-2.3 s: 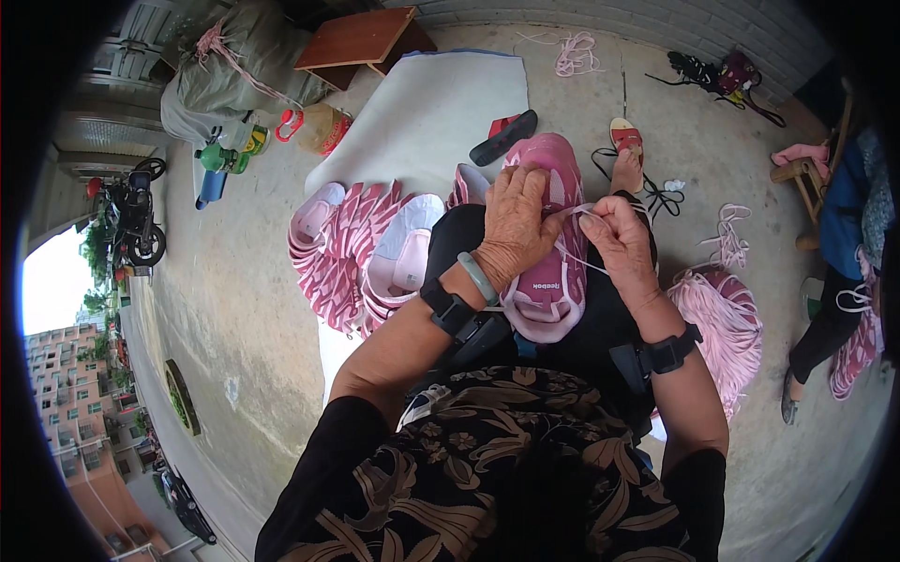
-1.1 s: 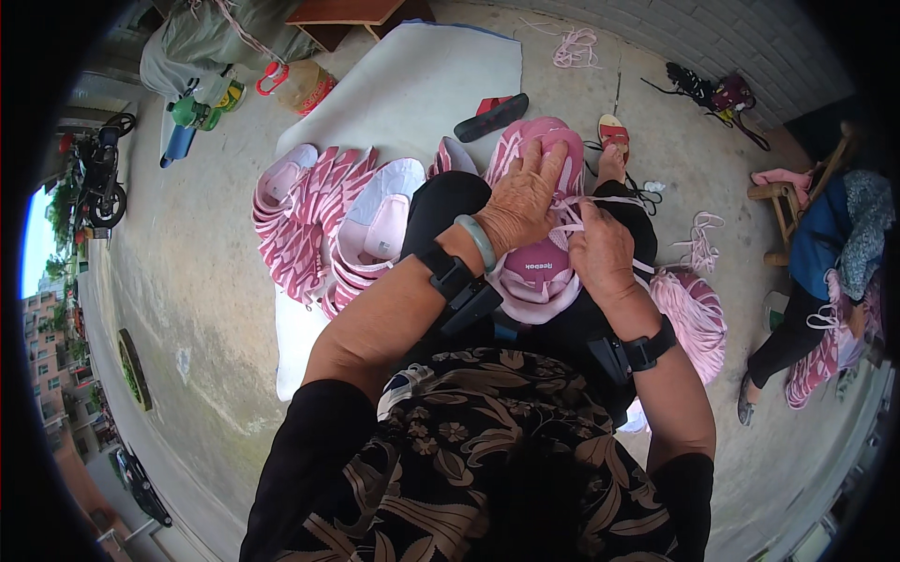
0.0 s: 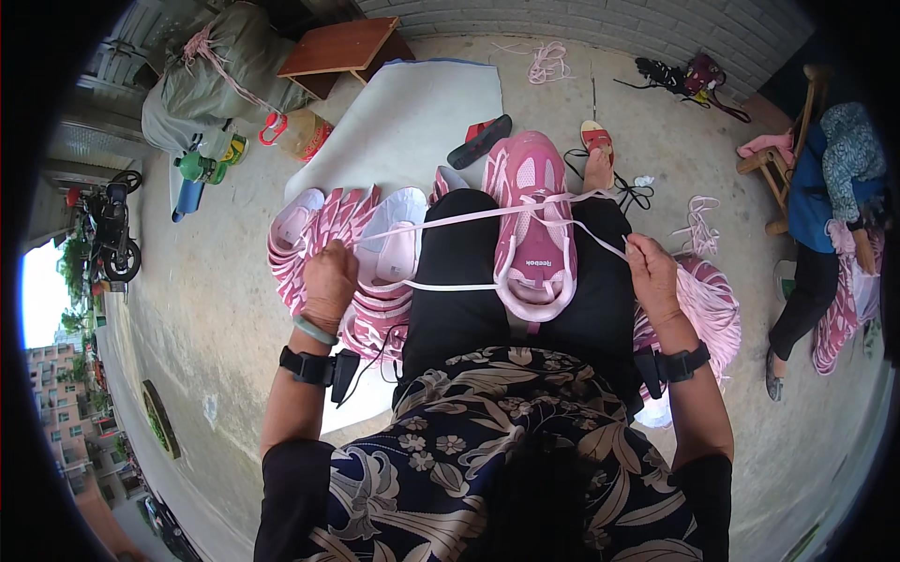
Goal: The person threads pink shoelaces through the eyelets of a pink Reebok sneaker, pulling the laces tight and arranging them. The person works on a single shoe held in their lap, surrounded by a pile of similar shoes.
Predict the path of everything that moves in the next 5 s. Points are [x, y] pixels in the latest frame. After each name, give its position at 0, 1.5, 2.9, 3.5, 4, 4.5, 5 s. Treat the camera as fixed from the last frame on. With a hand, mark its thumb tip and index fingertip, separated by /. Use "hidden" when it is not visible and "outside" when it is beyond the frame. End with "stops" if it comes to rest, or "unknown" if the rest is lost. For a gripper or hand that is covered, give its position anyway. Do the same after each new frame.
pink shoelace: [534, 208] [545, 208] [553, 227] [534, 212] [539, 209] stops
left hand: [349, 256]/[342, 261] [543, 227]/[531, 224] [572, 328]/[568, 323] [578, 318]/[573, 311] [581, 316]/[576, 310] [582, 315]/[575, 308] [589, 305]/[586, 302]
right hand: [627, 251]/[631, 240] [552, 228]/[540, 222] [885, 279]/[886, 273] [540, 205]/[545, 197] [538, 203]/[545, 195] [535, 205]/[547, 200] [535, 183]/[548, 178]

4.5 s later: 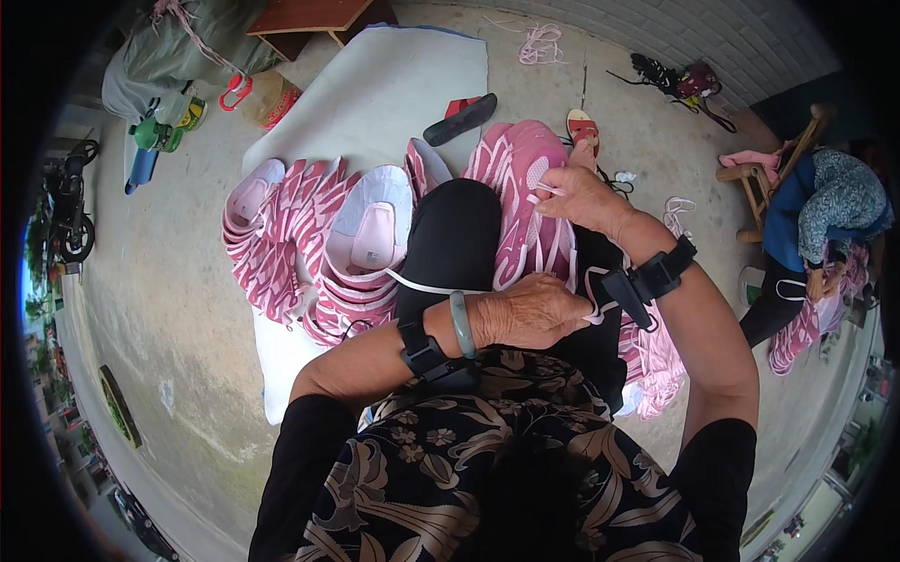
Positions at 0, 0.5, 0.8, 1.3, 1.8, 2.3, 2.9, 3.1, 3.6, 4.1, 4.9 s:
pink shoelace: [543, 212] [546, 211] [559, 232] [565, 234] [570, 239] [573, 234] [538, 218] [539, 219] [539, 218] [552, 213] [545, 215]
left hand: [581, 329]/[574, 321] [597, 327]/[594, 323] [637, 422]/[628, 412] [675, 423]/[639, 395] [665, 430]/[637, 410] [629, 384]/[617, 363] [323, 201]/[320, 211] [449, 230]/[466, 202] [309, 250]/[312, 242] [132, 287]/[137, 302] [530, 191]/[532, 204]
right hand: [535, 204]/[547, 200] [535, 179]/[549, 175] [533, 179]/[545, 176] [561, 252]/[560, 227] [582, 284]/[577, 270] [589, 309]/[593, 300] [659, 309]/[666, 315] [599, 268]/[603, 240] [732, 340]/[733, 332] [821, 404]/[826, 399] [578, 190]/[574, 190]

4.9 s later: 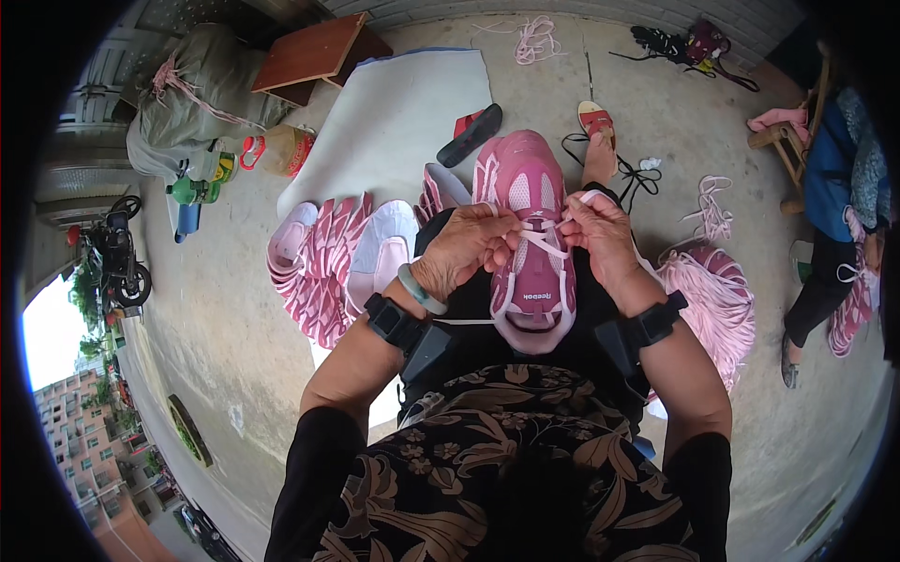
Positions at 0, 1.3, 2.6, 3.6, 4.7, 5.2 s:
pink shoelace: [537, 235] [542, 228] [531, 232] [517, 224] stops
left hand: [512, 214]/[518, 226] [532, 262]/[544, 241] [477, 248]/[491, 252] [502, 220]/[501, 225] [500, 261]/[510, 230] [509, 256]/[511, 224]
right hand: [572, 199]/[568, 200] [591, 253]/[589, 248] [571, 230]/[571, 226] [538, 253]/[532, 227] [523, 246]/[527, 233] [526, 253]/[527, 250]

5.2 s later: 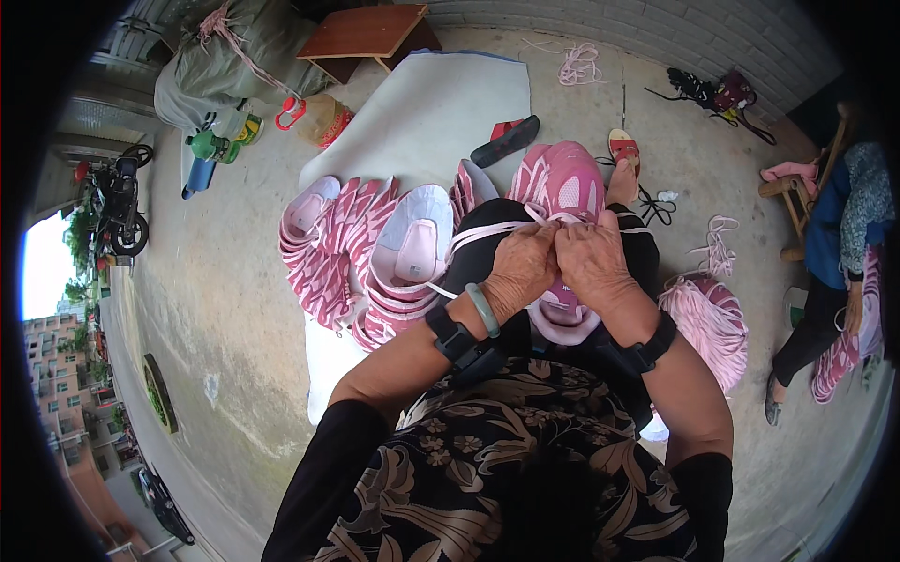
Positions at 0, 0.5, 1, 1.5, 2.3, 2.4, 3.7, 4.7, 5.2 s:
pink shoelace: [561, 219] [577, 233] [580, 232] [574, 230] [588, 239] [587, 239] [578, 238] [594, 234] [605, 235]
left hand: [549, 249]/[556, 221] [555, 251]/[553, 228] [548, 181]/[545, 156] [530, 224]/[531, 216] [573, 249]/[572, 241] [577, 253]/[574, 245] [551, 245]/[554, 225] [582, 253]/[590, 237] [590, 250]/[591, 228]
right hand: [567, 249]/[568, 246] [693, 390]/[698, 397] [621, 289]/[632, 267] [609, 280]/[615, 270] [603, 279]/[609, 273] [603, 278]/[608, 273] [744, 423]/[746, 417] [604, 266]/[599, 235] [604, 269]/[601, 239]

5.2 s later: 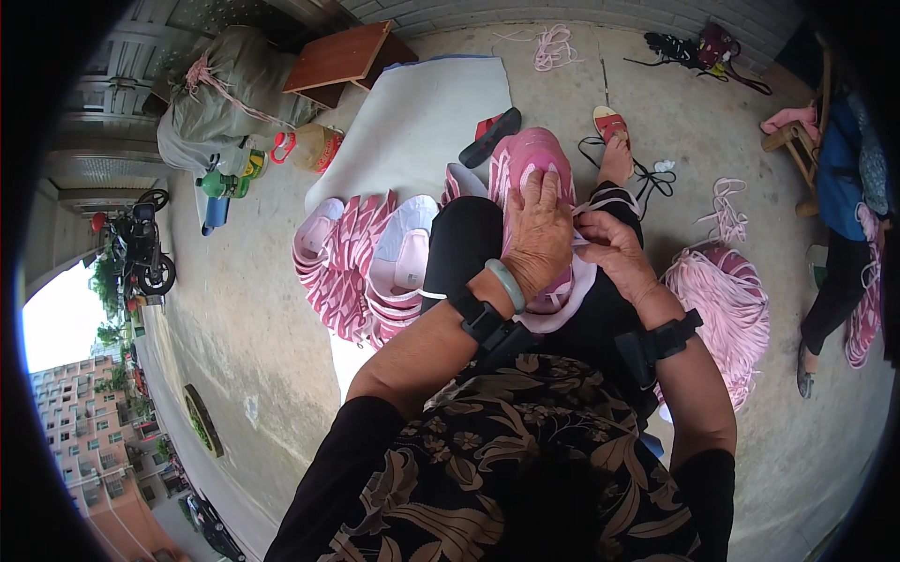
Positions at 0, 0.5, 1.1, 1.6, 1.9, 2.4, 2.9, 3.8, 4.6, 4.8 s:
pink shoelace: [577, 216] [543, 223] [541, 223] [539, 223] [542, 225] [539, 229] [538, 225] [529, 225] [546, 218] [547, 216]
left hand: [563, 234]/[560, 211] [288, 325]/[284, 320] [493, 232]/[483, 221] [524, 236]/[515, 232] [508, 251]/[500, 247] [438, 350]/[427, 348] [381, 265]/[378, 254] [205, 262]/[208, 274] [517, 189]/[517, 209] [518, 221]/[503, 233]
right hand: [579, 251]/[575, 221] [579, 252]/[608, 221] [584, 218]/[581, 199] [555, 226]/[566, 229] [563, 215]/[565, 218] [568, 217]/[564, 212] [627, 265]/[626, 257] [867, 314]/[868, 314] [580, 210]/[577, 207] [591, 223]/[588, 219]

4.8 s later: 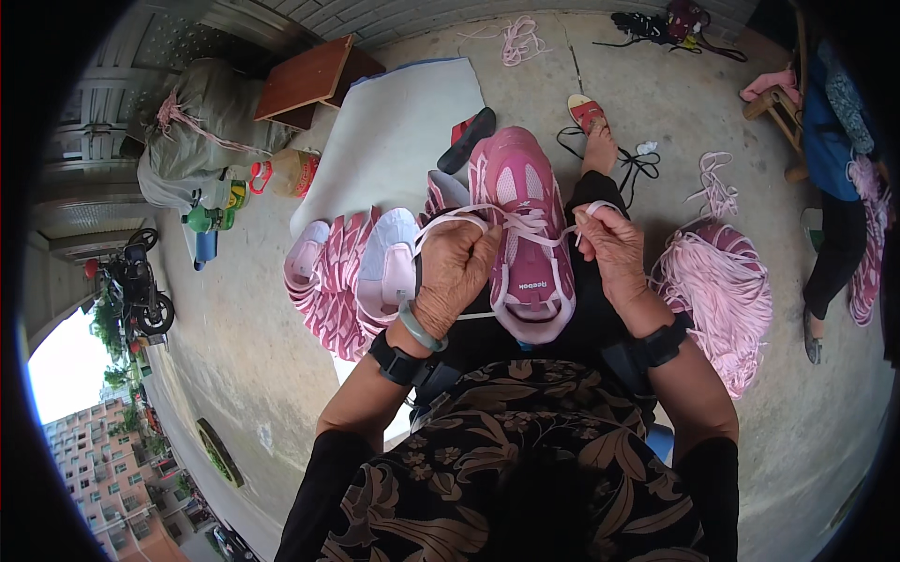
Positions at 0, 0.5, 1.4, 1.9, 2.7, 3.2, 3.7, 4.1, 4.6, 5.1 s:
pink shoelace: [527, 222] [529, 221] [525, 221] [511, 221] [510, 223] [511, 222] [512, 223] [509, 218] [511, 218] [518, 230]
left hand: [498, 231]/[484, 246] [529, 245]/[540, 224] [527, 244]/[533, 230] [492, 230]/[496, 234] [501, 233]/[501, 237] [501, 231]/[505, 232] [503, 233]/[504, 236] [505, 230]/[502, 234] [504, 227]/[498, 220] [460, 207]/[478, 215]
right hand: [574, 222]/[571, 218] [566, 231]/[569, 228] [550, 231]/[555, 224] [536, 243]/[543, 238] [539, 245]/[543, 240] [539, 243]/[544, 240] [539, 243]/[542, 240] [530, 244]/[527, 234] [526, 246]/[519, 235] [624, 262]/[626, 263]

